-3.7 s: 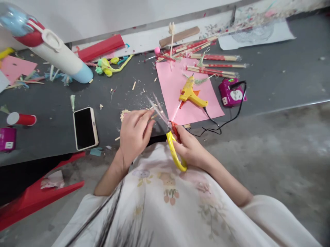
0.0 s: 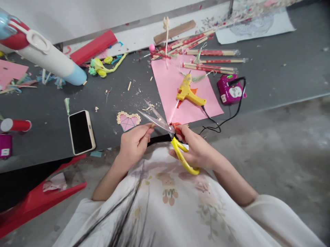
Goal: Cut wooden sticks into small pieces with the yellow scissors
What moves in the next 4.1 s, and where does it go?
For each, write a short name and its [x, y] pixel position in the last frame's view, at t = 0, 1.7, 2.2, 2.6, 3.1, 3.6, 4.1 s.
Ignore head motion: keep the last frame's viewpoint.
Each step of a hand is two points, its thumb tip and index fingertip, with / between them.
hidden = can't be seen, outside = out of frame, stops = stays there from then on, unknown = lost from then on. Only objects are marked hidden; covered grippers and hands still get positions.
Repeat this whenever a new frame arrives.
yellow and red scissors: [172, 134] [160, 130] [160, 131] [161, 128] [170, 131] [170, 133] [171, 135]
long wooden stick: [151, 127] [123, 126] [118, 127] [122, 124] [145, 126] [150, 127] [149, 128]
left hand: [151, 130]/[156, 133] [177, 141]/[172, 134] unknown
right hand: [170, 152]/[173, 134] [160, 149]/[162, 140] [159, 150]/[163, 142] [162, 147]/[164, 139] [172, 145]/[171, 132] [165, 151]/[170, 131] [167, 154]/[170, 134]

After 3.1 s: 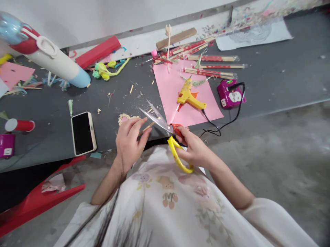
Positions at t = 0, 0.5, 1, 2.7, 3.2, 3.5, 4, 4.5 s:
yellow and red scissors: [170, 134] [171, 136] [171, 137] [164, 132] [163, 134] [163, 132] [172, 136] [172, 138]
long wooden stick: [146, 128] [151, 129] [150, 130] [121, 121] [118, 124] [123, 120] [147, 129] [149, 131]
left hand: [148, 131]/[148, 123] [148, 133]/[153, 133] [148, 133]/[153, 135] [173, 149]/[174, 134] unknown
right hand: [173, 148]/[172, 135] [165, 154]/[170, 133] [168, 156]/[170, 137] [160, 151]/[164, 141] [161, 151]/[162, 144] [161, 149]/[163, 141] [174, 150]/[173, 136] [167, 156]/[172, 136]

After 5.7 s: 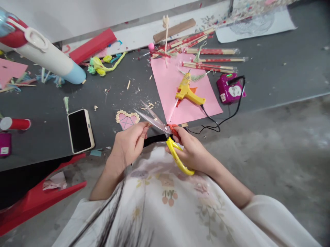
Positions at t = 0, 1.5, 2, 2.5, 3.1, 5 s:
yellow and red scissors: [169, 134] [162, 137] [163, 140] [167, 138] [173, 139] [169, 131]
long wooden stick: [148, 126] [120, 128] [123, 130] [127, 136] [153, 135] [135, 127]
left hand: [146, 129]/[151, 126] [177, 159]/[167, 139] [174, 160]/[166, 143] [176, 166]/[173, 145] [153, 140]/[155, 137] [168, 153]/[169, 144]
right hand: [164, 148]/[168, 133] [160, 155]/[158, 142] [162, 158]/[160, 148] [166, 153]/[164, 144] [177, 153]/[175, 141] [167, 143]/[166, 138]

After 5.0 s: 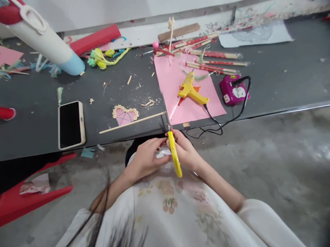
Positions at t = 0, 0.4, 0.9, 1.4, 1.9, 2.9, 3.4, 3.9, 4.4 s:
yellow and red scissors: [170, 130] [163, 131] [160, 135] [160, 134] [173, 133] [170, 140] [170, 141] [169, 138] [165, 135]
long wooden stick: [133, 122] [124, 122] [120, 126] [119, 127] [136, 131] [153, 136] [153, 136] [150, 132] [133, 134]
left hand: [168, 153]/[169, 144] [177, 165]/[172, 140] [172, 161]/[169, 147] [175, 163]/[170, 147] [166, 156]/[169, 145] [149, 140]/[152, 144] [151, 138]/[155, 141] [145, 136]/[148, 131] [169, 158]/[177, 155]
right hand: [167, 142]/[166, 137] [160, 144]/[161, 139] [157, 150]/[158, 145] [158, 150]/[159, 145] [171, 147]/[170, 137] [167, 162]/[170, 138] [169, 162]/[171, 139] [170, 155]/[170, 137] [165, 150]/[165, 138]

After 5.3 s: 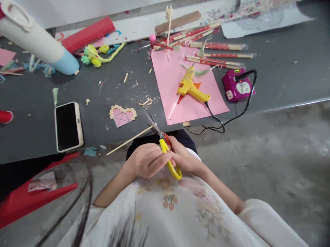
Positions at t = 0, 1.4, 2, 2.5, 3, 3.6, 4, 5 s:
yellow and red scissors: [162, 138] [166, 139] [164, 139] [170, 120] [165, 119] [164, 120] [164, 121] [170, 116]
long wooden stick: [130, 140] [147, 132] [148, 130] [120, 110] [109, 110] [104, 112] [111, 113] [129, 116]
left hand: [168, 159]/[174, 157] [146, 137]/[149, 135] [147, 135]/[150, 131] [174, 155]/[163, 124] [182, 158]/[170, 124] [177, 160]/[163, 118] [174, 161]/[166, 121] [151, 108]/[148, 111]
right hand: [161, 151]/[164, 144] [167, 165]/[166, 138] [166, 158]/[165, 139] [163, 137]/[162, 130] [160, 140]/[162, 135] [157, 141]/[159, 135] [158, 141]/[161, 134] [170, 132]/[167, 129]

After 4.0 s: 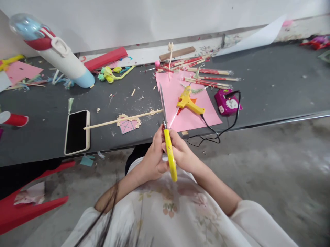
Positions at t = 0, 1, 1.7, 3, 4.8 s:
yellow and red scissors: [166, 128] [171, 124] [169, 120] hidden [168, 133]
long wooden stick: [123, 119] [136, 124] [136, 122] [135, 125] [131, 134]
left hand: [175, 162]/[168, 128] [156, 117]/[153, 120] [152, 115]/[152, 118] [152, 116]/[151, 122] [155, 127]/[153, 126]
right hand: [161, 145]/[163, 139] [171, 138]/[168, 136] [171, 130]/[176, 134] unknown

